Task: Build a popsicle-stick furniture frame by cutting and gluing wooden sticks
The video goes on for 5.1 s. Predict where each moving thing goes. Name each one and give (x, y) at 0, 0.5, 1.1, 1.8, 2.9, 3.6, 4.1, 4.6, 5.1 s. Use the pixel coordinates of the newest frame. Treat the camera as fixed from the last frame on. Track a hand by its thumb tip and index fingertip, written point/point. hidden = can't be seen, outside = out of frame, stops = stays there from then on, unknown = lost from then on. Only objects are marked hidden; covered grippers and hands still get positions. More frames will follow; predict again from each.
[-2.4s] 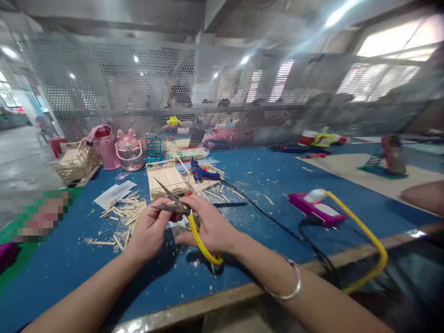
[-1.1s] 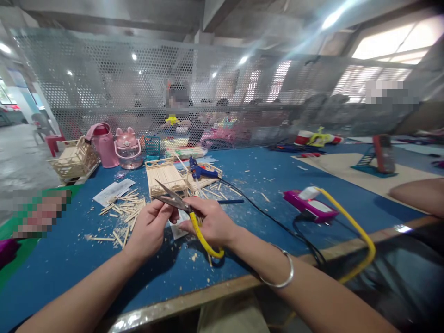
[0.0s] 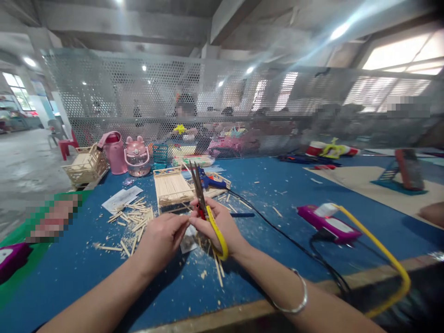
scissors with yellow and red handles: (206, 209) (200, 215) (199, 223) (215, 214) (197, 222) (200, 228) (212, 208) (211, 209) (199, 219)
left hand: (188, 225)/(195, 222) (183, 213)/(189, 217) (186, 218)/(188, 232) (197, 220)/(193, 239) (182, 210)/(183, 224) (183, 215)/(186, 227) (191, 223)/(196, 222) (194, 226)/(200, 221) (184, 211)/(183, 212)
right hand: (187, 220)/(191, 207) (187, 239)/(186, 214) (187, 248)/(187, 214) (194, 225)/(198, 209) (182, 247)/(184, 213) (187, 244)/(186, 225) (193, 218)/(196, 205) (190, 223)/(195, 207) (185, 241)/(187, 208)

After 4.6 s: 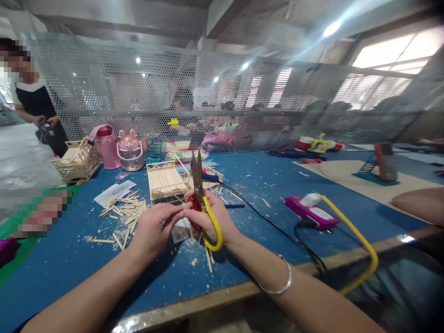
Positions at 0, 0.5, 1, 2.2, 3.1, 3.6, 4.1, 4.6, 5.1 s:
scissors with yellow and red handles: (202, 198) (191, 208) (189, 211) (190, 214) (189, 212) (188, 213) (188, 217) (197, 203) (204, 201)
left hand: (186, 215)/(191, 210) (175, 201)/(175, 202) (178, 205)/(175, 203) (179, 209)/(179, 210) (175, 203)/(177, 211) (175, 207)/(178, 217) (174, 211)/(180, 215) (177, 203)/(178, 214) (184, 207)/(183, 224)
right hand: (182, 212)/(187, 197) (177, 229)/(179, 198) (175, 234)/(177, 202) (178, 228)/(180, 207) (174, 232)/(178, 204) (172, 240)/(177, 204) (172, 244)/(176, 211) (179, 211)/(183, 203) (184, 213)/(188, 196)

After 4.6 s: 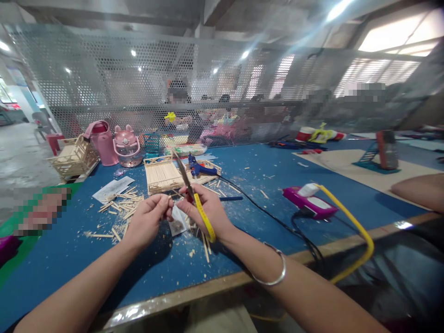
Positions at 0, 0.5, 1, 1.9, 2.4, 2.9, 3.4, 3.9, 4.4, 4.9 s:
scissors with yellow and red handles: (194, 195) (200, 193) (201, 194) (182, 208) (183, 211) stops
small wooden stick piece: (174, 201) (178, 205) (181, 204) (169, 193) (171, 197) (169, 194) (171, 199) hidden hidden hidden
left hand: (173, 196)/(174, 207) (180, 199)/(180, 217) (187, 203)/(185, 214) (166, 195)/(172, 199) (169, 199)/(175, 207) (167, 195)/(173, 205) (170, 200)/(176, 207) stops
right hand: (175, 204)/(180, 196) (180, 206)/(184, 188) (180, 204)/(186, 188) (183, 236)/(165, 207) (184, 242)/(166, 211) (186, 241)/(163, 207) (176, 232)/(172, 212) (172, 253)/(168, 207) (176, 253)/(168, 208) (176, 245)/(168, 208)

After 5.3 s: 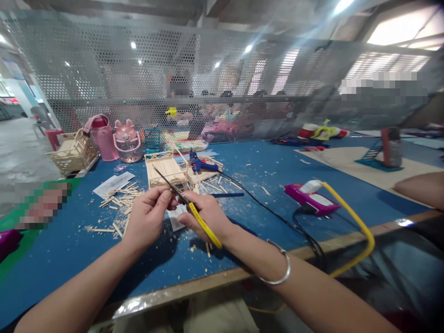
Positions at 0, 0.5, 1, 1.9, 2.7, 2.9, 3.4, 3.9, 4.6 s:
scissors with yellow and red handles: (189, 203) (207, 188) (207, 187) (239, 202) (243, 201) stops
small wooden stick piece: (173, 192) (181, 197) (183, 201) (175, 196) (174, 195) (175, 191) (175, 197) (178, 200) (177, 203)
left hand: (172, 191)/(174, 200) (181, 197)/(180, 212) (180, 193)/(185, 215) (178, 195)/(176, 205) (173, 197)/(174, 202) (173, 200)/(174, 191) (174, 199)/(179, 194) (171, 212)/(173, 181) (172, 217)/(172, 186)
right hand: (174, 219)/(174, 204) (184, 201)/(190, 181) (185, 201)/(190, 182) (253, 213)/(248, 206) (177, 192)/(176, 197) (175, 193)/(177, 195) (173, 197)/(174, 201) (179, 202)/(178, 205) (180, 208)/(179, 209)

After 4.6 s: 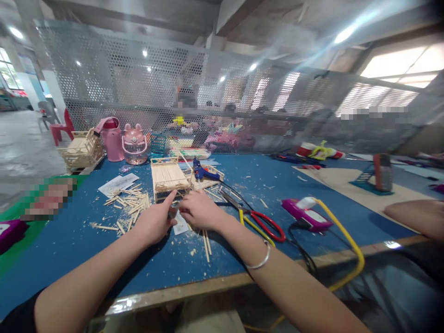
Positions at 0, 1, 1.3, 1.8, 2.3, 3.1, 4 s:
small wooden stick piece: (179, 207) (179, 211) (175, 210) (177, 214) (176, 210) (180, 203) (181, 217)
left hand: (174, 220)/(175, 191) (173, 220)/(175, 193) (173, 220)/(174, 193) (173, 220)/(174, 194) (174, 221)/(174, 195) (177, 206)/(175, 212) (180, 227)/(176, 219)
right hand: (182, 212)/(181, 213) (179, 216)/(181, 218) (177, 216)/(176, 215) (177, 218)/(178, 218) (179, 213)/(178, 214) (178, 203)/(184, 210) (181, 218)/(187, 220)

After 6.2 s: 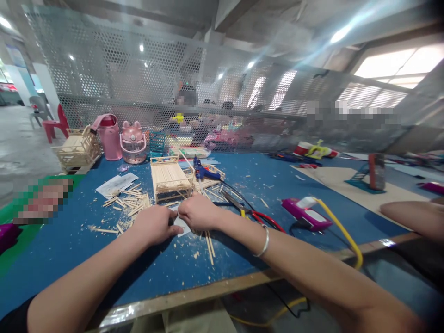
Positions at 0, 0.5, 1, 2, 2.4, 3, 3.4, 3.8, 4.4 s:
left hand: (181, 229)/(177, 221) (182, 229)/(178, 219) (181, 229)/(177, 220) (181, 229)/(176, 220) (182, 229)/(176, 222) (181, 228)/(177, 218) (181, 230)/(177, 222) (181, 229)/(178, 217) (187, 222)/(181, 232)
right hand: (182, 217)/(186, 221) (183, 216)/(185, 221) (185, 219)/(188, 222) (182, 214)/(184, 219) (186, 219)/(190, 224) (186, 217)/(188, 221) (188, 220)/(189, 224) (184, 217)/(187, 222) (186, 220)/(191, 228)

